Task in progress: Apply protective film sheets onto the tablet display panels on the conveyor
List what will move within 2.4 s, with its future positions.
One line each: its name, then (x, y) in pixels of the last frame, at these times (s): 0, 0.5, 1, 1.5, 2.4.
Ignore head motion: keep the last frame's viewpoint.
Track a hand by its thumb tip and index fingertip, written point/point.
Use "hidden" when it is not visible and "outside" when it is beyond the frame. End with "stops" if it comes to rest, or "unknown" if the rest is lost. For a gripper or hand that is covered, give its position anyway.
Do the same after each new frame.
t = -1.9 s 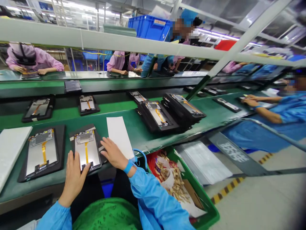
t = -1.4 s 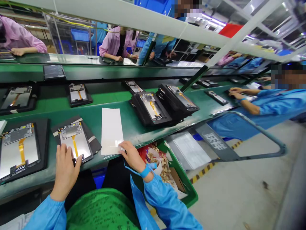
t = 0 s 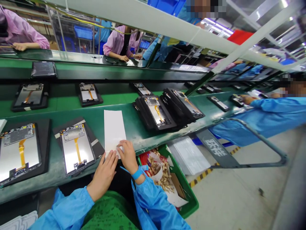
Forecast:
open tablet with orange ribbon on black foam pad: (77, 148) (77, 146) (83, 152) stops
left hand: (114, 169)/(118, 156) (77, 164)/(66, 151) (70, 162)/(68, 149) (68, 158)/(76, 149) (70, 157)/(79, 145)
right hand: (119, 148)/(117, 147) (98, 138)/(99, 139) (95, 145)/(96, 147) (77, 141)/(77, 143) (79, 141)/(78, 142)

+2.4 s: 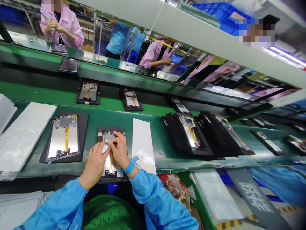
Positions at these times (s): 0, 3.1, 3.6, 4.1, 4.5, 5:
open tablet with orange ribbon on black foam pad: (111, 153) (104, 153) (104, 153) (113, 158) (115, 157) (115, 157)
flat silver-white battery: hidden outside outside (5, 164) (115, 173) (127, 170)
white plastic tray: (4, 105) outside outside stops
tan adhesive backing strip: hidden hidden hidden (0, 162) (138, 178) (149, 177)
tan adhesive backing strip: hidden hidden hidden outside (118, 201) (131, 189)
left hand: (102, 155)/(110, 147) outside outside outside (129, 180)/(127, 169) (138, 165)/(139, 162)

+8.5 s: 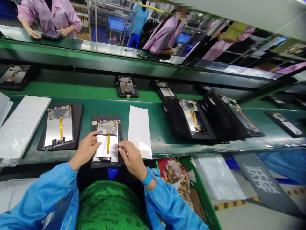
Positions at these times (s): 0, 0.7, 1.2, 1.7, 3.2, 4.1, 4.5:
open tablet with orange ribbon on black foam pad: (107, 141) (107, 139) (106, 139) (107, 142) (122, 85) stops
open tablet with orange ribbon on black foam pad: (126, 85) (126, 85) (126, 85) (126, 85) (138, 95) (106, 139) (106, 139)
flat silver-white battery: (107, 146) (106, 145) (106, 145) (107, 149) (122, 87) stops
left hand: (102, 142)/(99, 132) (100, 141)/(100, 132) (100, 141)/(101, 131) (99, 143)/(93, 135) (127, 101)/(122, 92) (143, 163)/(151, 155) (141, 162)/(150, 154)
right hand: (119, 149)/(117, 146) (116, 156)/(112, 149) (115, 156)/(111, 149) (119, 156)/(117, 146) (146, 113)/(146, 110) (156, 156)/(153, 152) (151, 153)/(149, 150)

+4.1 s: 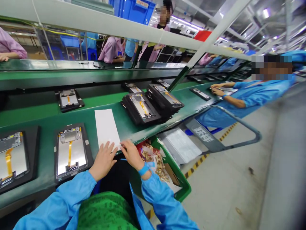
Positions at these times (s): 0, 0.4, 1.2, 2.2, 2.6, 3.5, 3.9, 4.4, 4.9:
open tablet with orange ribbon on black foam pad: (71, 151) (71, 151) (71, 151) (72, 148) (71, 148) (71, 148) (72, 153) (63, 143) (67, 149)
left hand: (114, 160)/(118, 149) (111, 159)/(117, 149) (110, 159)/(117, 149) (58, 157)/(67, 146) (61, 155)/(69, 143) (64, 152)/(70, 143) (67, 148)/(69, 146) outside outside
right hand: (122, 148)/(119, 145) (119, 148)/(117, 145) (118, 149)/(116, 150) (68, 140)/(69, 136) (69, 139)/(70, 136) (74, 139)/(72, 138) (69, 134)/(71, 135) unknown

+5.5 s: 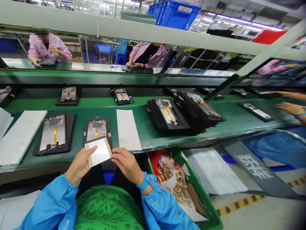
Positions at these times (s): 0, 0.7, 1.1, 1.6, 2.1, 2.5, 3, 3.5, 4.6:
flat silver-white battery: (99, 152) (109, 152) (114, 148) (128, 162) (115, 156) (64, 160) (79, 148) (95, 142) (97, 141)
tan adhesive backing strip: (109, 148) (131, 139) hidden hidden hidden hidden hidden hidden hidden
tan adhesive backing strip: (89, 157) (100, 155) (109, 155) (173, 149) hidden hidden hidden hidden hidden
left hand: (99, 146)/(100, 142) (107, 145)/(111, 141) (114, 141)/(114, 138) (119, 144)/(132, 147) (111, 154)/(114, 144) (59, 159)/(55, 150) (74, 145)/(75, 139) (92, 142)/(88, 133) (91, 141)/(92, 134)
right hand: (115, 159)/(111, 157) (135, 144)/(132, 143) (114, 163)/(111, 163) (172, 156)/(171, 157) (114, 171)/(116, 151) (97, 142)/(93, 141) (95, 138)/(98, 138) (104, 132)/(103, 132) (107, 147)/(101, 141)

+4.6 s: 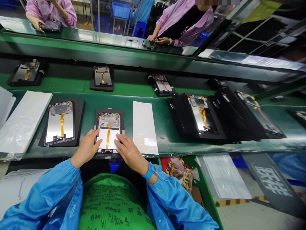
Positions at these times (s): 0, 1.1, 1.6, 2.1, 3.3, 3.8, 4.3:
open tablet with orange ribbon on black foam pad: (109, 133) (109, 132) (109, 132) (114, 136) (153, 80) stops
open tablet with orange ribbon on black foam pad: (102, 77) (102, 77) (102, 77) (102, 77) (128, 76) (105, 132) (104, 133)
flat silver-white battery: (108, 139) (108, 139) (108, 138) (114, 139) (153, 83) stops
left hand: (101, 139)/(103, 130) (101, 139)/(102, 129) (101, 139)/(97, 130) (107, 135)/(100, 127) unknown
right hand: (120, 149)/(114, 141) (119, 148)/(113, 141) (120, 148)/(115, 140) (130, 151)/(128, 138) (131, 95)/(135, 93) (125, 160)/(124, 149) (142, 139)/(140, 136)

